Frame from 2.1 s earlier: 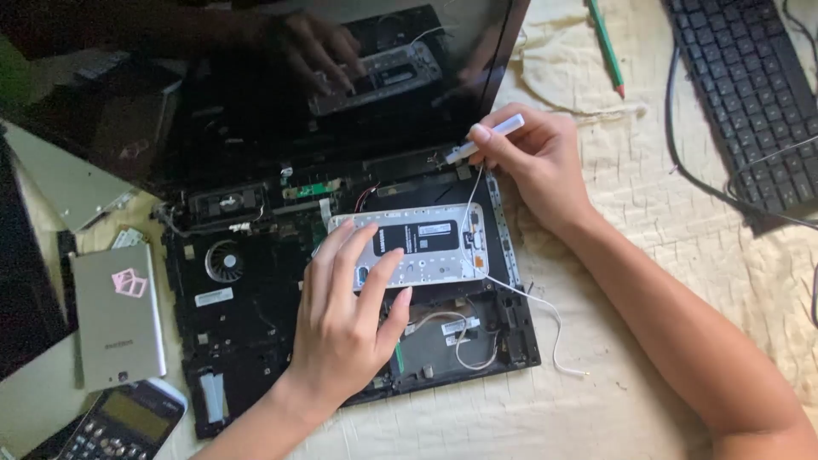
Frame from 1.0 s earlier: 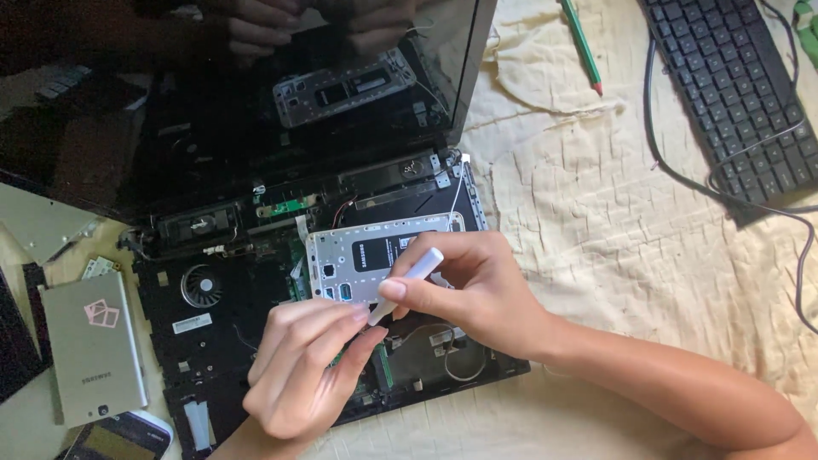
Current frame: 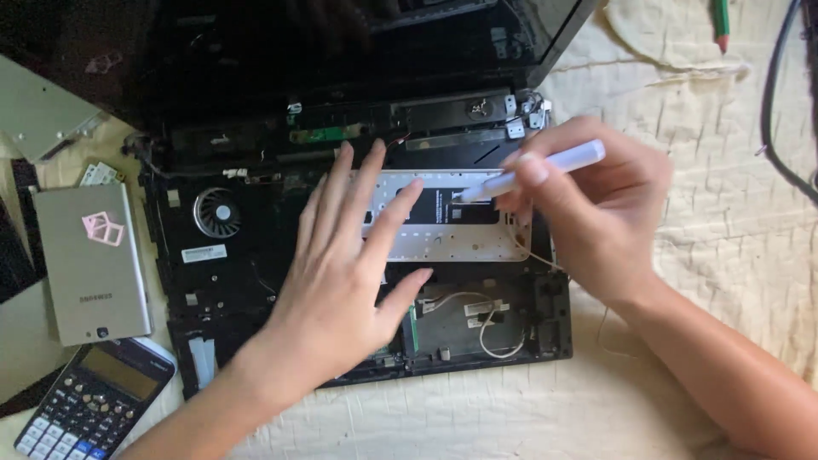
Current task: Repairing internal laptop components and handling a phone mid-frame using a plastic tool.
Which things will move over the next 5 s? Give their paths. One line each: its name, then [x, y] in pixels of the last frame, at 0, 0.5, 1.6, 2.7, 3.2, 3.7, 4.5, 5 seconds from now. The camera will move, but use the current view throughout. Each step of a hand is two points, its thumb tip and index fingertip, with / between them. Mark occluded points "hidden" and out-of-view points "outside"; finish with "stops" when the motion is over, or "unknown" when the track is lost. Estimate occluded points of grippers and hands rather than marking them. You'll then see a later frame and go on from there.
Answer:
silver Samsung phone mid-frame: [442, 215] [371, 187] [207, 225] [238, 231] stops
white precision screwdriver: [530, 174] [676, 82] [498, 238] [531, 164] [495, 165] [490, 168] [489, 167] [537, 145]
left hand: [430, 272]/[417, 178] [369, 255]/[325, 148] [226, 303]/[135, 246] [238, 302]/[153, 242] [235, 282]/[181, 233] [235, 283]/[185, 234] [233, 278]/[186, 235] [239, 285]/[188, 246]
right hand: [521, 161]/[513, 166] [709, 61]/[650, 83] [485, 242]/[493, 228] [530, 137]/[528, 152] [485, 156]/[485, 167] [475, 161]/[473, 171] [476, 160]/[474, 170] [536, 127]/[533, 145]

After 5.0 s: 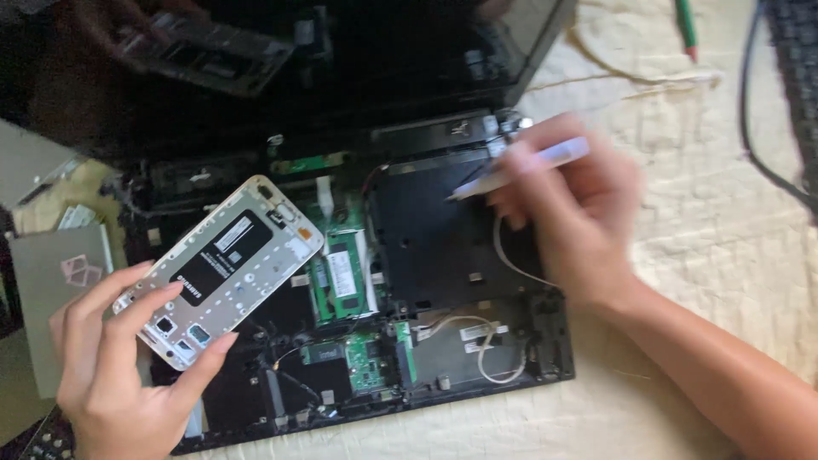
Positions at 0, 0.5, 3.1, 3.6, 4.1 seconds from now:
silver Samsung phone mid-frame: [219, 271] [227, 279] [217, 342] [183, 326] [154, 313]
white precision screwdriver: [518, 170] [586, 113] hidden hidden hidden
left hand: [227, 328]/[173, 291] [240, 336]/[161, 296] [187, 429]/[151, 347] unknown
right hand: [514, 152]/[514, 170] [620, 88]/[589, 109] unknown

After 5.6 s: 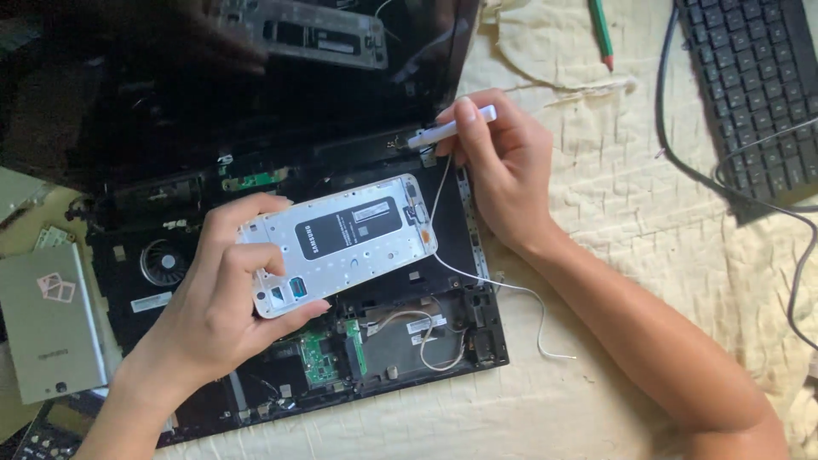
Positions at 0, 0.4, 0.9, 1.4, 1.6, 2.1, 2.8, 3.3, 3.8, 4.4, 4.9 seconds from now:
silver Samsung phone mid-frame: [339, 245] [344, 235] [345, 232] [344, 232] stops
white precision screwdriver: [450, 129] [452, 125] [452, 121] [453, 123] [467, 120] [383, 239] [382, 235] [374, 232] stops
left hand: [317, 310]/[274, 265] [321, 297]/[295, 232] [326, 289]/[300, 222] [319, 282]/[294, 223] [319, 262]/[301, 209] [351, 260]/[337, 257] [344, 256]/[329, 251] [294, 231]/[294, 231] [304, 233]/[299, 230] [312, 238]/[306, 236] [311, 239]/[307, 237]
right hand: [464, 106]/[442, 122] [464, 104]/[443, 121] [466, 99]/[447, 118] [467, 97]/[449, 121] [478, 100]/[454, 135] [384, 231]/[378, 234] [391, 230]/[379, 229] [378, 241]/[378, 230] [383, 229]/[382, 226] [386, 219]/[369, 216] [383, 224]/[363, 218]

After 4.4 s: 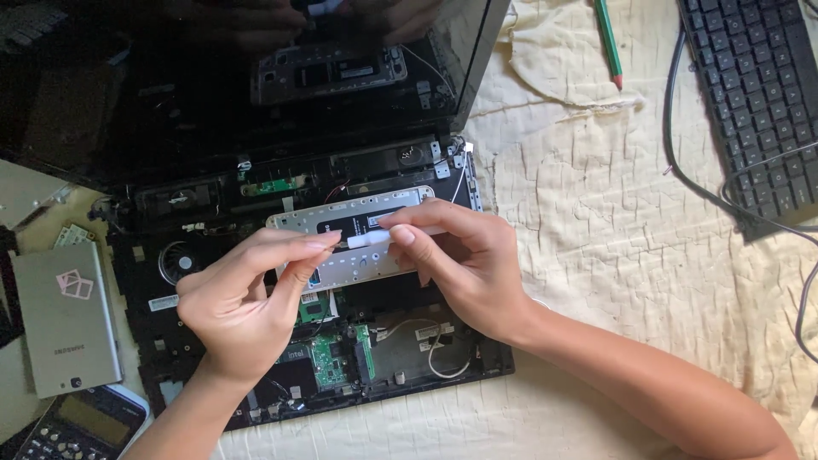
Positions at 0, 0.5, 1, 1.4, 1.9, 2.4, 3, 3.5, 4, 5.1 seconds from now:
white precision screwdriver: [391, 235] [388, 239] [389, 239] [387, 240] [386, 243] [389, 246] [393, 252] [393, 250] [391, 250] [387, 255]
left hand: [329, 248]/[323, 246] [327, 249]/[324, 247] [329, 248]/[327, 246] [331, 248]/[323, 245] [330, 249]/[323, 246] [331, 252]/[326, 252] [341, 259]/[336, 260] [338, 257]/[336, 258] [340, 254]/[341, 255] [357, 267]/[346, 249]
right hand: [401, 232]/[384, 228] [399, 236]/[378, 230] [399, 236]/[378, 228] [394, 245]/[379, 227] [393, 245]/[377, 230] [400, 238]/[372, 239] [397, 242]/[377, 247] [396, 246]/[379, 243] [393, 246]/[376, 248] [389, 247]/[374, 249]

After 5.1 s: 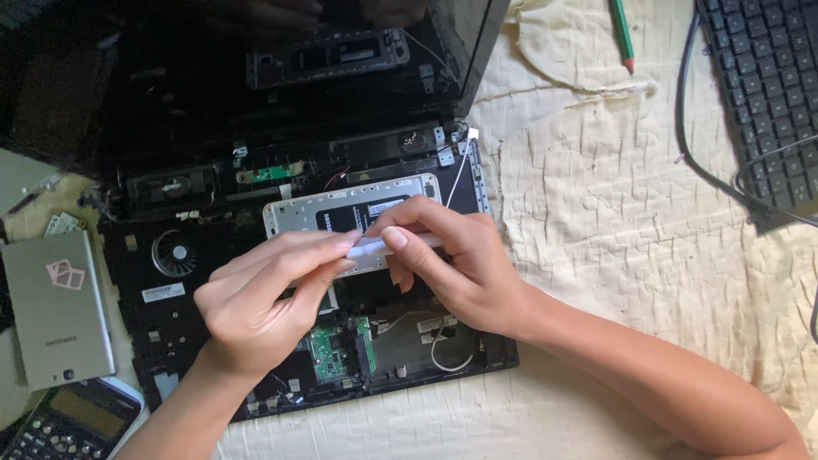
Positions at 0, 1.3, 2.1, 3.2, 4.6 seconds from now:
white precision screwdriver: [390, 244] [406, 258] [393, 268] [397, 268] hidden
left hand: [358, 257]/[346, 238] [357, 271]/[348, 272] [366, 275]/[355, 271] stops
right hand: [392, 236]/[376, 238] [391, 257]/[404, 247] [369, 274]/[387, 261] [374, 275]/[388, 261] [363, 261]/[385, 273]

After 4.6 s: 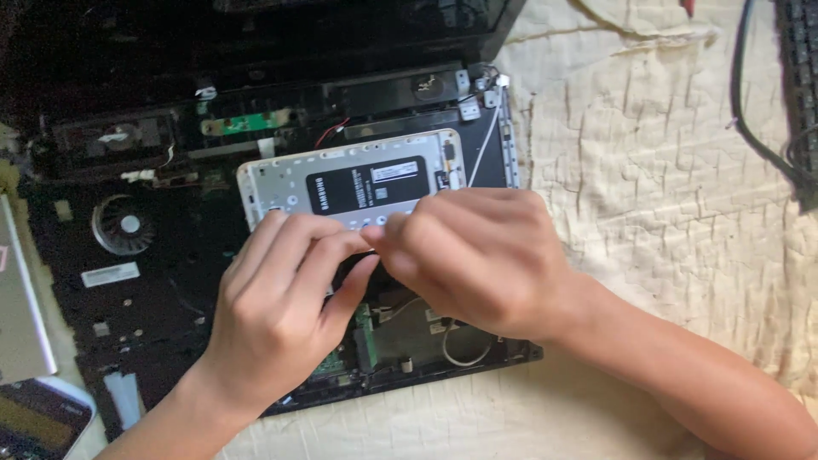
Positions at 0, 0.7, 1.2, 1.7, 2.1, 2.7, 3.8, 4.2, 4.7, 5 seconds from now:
left hand: [373, 257]/[357, 246] [368, 260]/[352, 247] [364, 259]/[338, 252] [362, 259]/[347, 259] [362, 257]/[351, 258] [361, 261]/[335, 266] [359, 256]/[351, 259] stops
right hand: [381, 234]/[409, 249] [383, 248]/[390, 256] [382, 241]/[358, 225] [349, 251]/[364, 226] [356, 239]/[370, 223] [359, 263]/[349, 227] [371, 242]/[379, 241] [388, 246]/[374, 254] [385, 269]/[390, 279] [396, 252]/[376, 258]

